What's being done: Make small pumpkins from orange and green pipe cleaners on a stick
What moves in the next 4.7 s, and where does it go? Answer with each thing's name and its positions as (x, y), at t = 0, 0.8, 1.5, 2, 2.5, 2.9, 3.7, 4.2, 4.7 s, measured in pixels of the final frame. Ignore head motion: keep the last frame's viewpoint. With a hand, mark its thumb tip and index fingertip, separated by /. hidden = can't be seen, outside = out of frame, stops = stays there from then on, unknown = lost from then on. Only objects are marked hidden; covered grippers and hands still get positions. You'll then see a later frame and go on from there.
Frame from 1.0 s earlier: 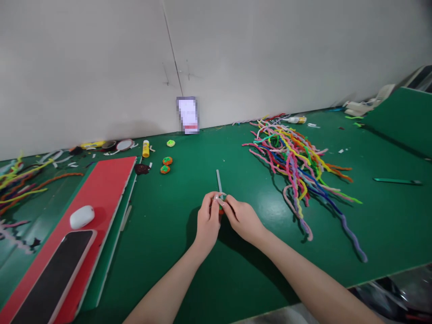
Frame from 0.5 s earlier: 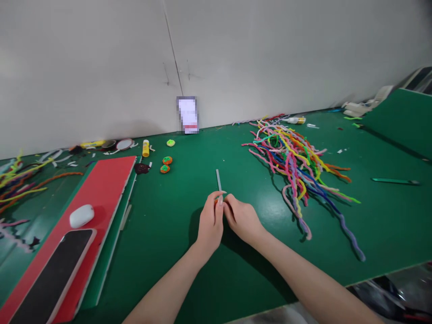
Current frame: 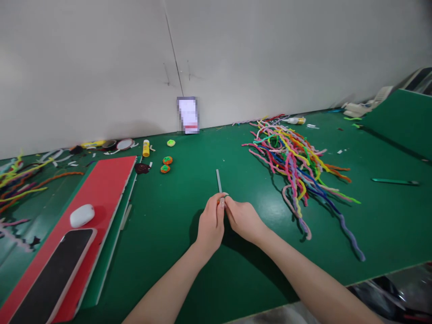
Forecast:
orange and green pipe-cleaner pumpkin: hidden (222, 210) (223, 207) (224, 209) (224, 211) (221, 201) (221, 196) (218, 199) (222, 202)
left hand: (220, 203)/(225, 196) (217, 201)/(223, 194) (218, 201)/(222, 193) (217, 202)/(222, 193) (218, 199)/(223, 192) (211, 197)/(213, 203) (217, 196)/(223, 209) (213, 197)/(217, 212) (217, 203)/(215, 215)
right hand: (225, 205)/(222, 207) (223, 203)/(223, 210) (225, 200)/(224, 210) (224, 202)/(226, 211) (222, 196)/(225, 212) (225, 192)/(222, 205) (225, 197)/(217, 197) (225, 200)/(215, 203) (228, 198)/(223, 207)

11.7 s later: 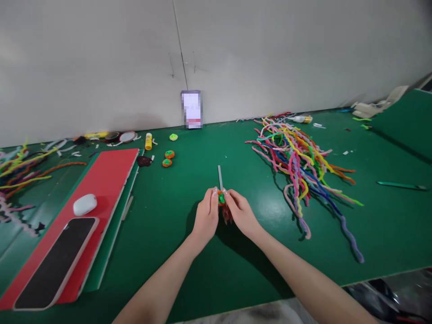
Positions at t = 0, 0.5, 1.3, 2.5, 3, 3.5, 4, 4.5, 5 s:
orange and green pipe-cleaner pumpkin: (221, 199) (223, 198) (224, 199) (220, 194) (220, 196) (224, 197) (230, 204) (232, 204) (227, 204)
left hand: (217, 192)/(222, 199) (219, 193)/(222, 195) (218, 190)/(217, 205) (217, 194)/(218, 203) (214, 195)/(215, 202) (222, 201)/(225, 206) (223, 202)/(225, 204) (228, 205)/(227, 206) (222, 201)/(225, 203)
right hand: (224, 192)/(224, 204) (226, 192)/(222, 199) (227, 187)/(225, 203) (227, 191)/(217, 195) (225, 193)/(220, 203) (228, 193)/(215, 195) (232, 187)/(215, 192) (236, 181)/(216, 191) (236, 182)/(215, 193)

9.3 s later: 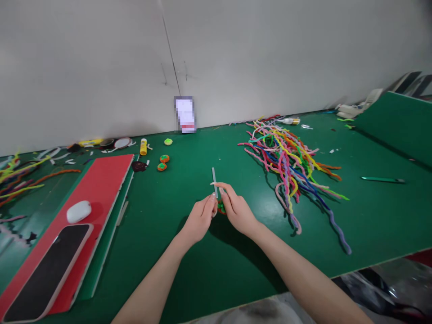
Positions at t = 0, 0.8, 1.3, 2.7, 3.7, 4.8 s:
orange and green pipe-cleaner pumpkin: (221, 208) (224, 206) (222, 205) (225, 207) (224, 203) (224, 199)
left hand: (215, 196)/(214, 213) (222, 206)/(217, 213) (219, 207)/(217, 217) (222, 200)/(223, 213) (217, 195)/(218, 209) unknown
right hand: (222, 193)/(214, 185) (225, 193)/(217, 182) (223, 195)/(217, 183) (227, 192)/(219, 182) (229, 189)/(219, 183) (230, 189)/(224, 182)

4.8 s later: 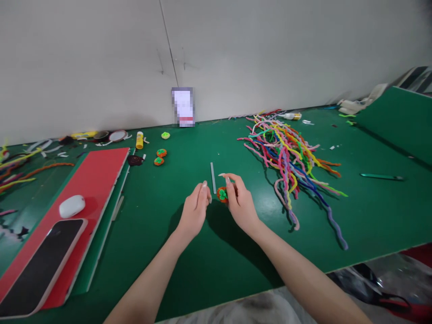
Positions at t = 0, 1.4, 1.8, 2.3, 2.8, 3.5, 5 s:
right hand: (228, 185)/(222, 178) (218, 193)/(214, 183) (221, 189)/(217, 181) (223, 187)/(217, 181) (227, 182)/(221, 190) (223, 186)/(222, 196) (218, 189)/(211, 188)

